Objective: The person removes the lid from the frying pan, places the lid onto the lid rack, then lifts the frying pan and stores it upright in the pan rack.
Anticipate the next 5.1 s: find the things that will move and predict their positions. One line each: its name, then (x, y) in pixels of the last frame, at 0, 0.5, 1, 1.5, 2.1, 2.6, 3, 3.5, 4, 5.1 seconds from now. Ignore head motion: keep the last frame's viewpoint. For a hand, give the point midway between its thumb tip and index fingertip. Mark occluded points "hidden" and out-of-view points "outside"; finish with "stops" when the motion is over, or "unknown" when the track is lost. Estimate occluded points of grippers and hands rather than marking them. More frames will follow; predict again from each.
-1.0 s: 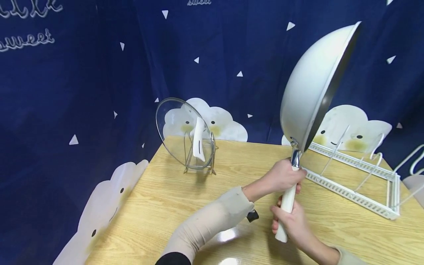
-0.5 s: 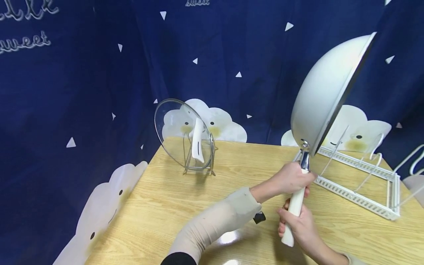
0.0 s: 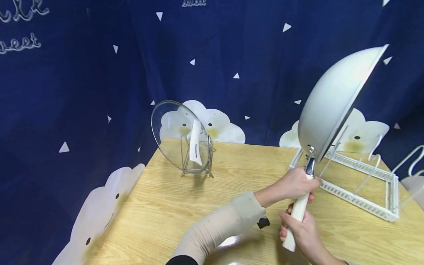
white frying pan: (334, 110) (337, 118) (338, 118) (340, 120) (337, 128) (334, 133) (332, 136) stops
left hand: (318, 188) (320, 193) (322, 193) (325, 193) (322, 192) (320, 195) (319, 196) (320, 193) (319, 189) (317, 190)
right hand: (284, 214) (286, 218) (288, 218) (293, 218) (292, 218) (292, 219) (291, 217) (291, 214) (292, 210) (288, 212)

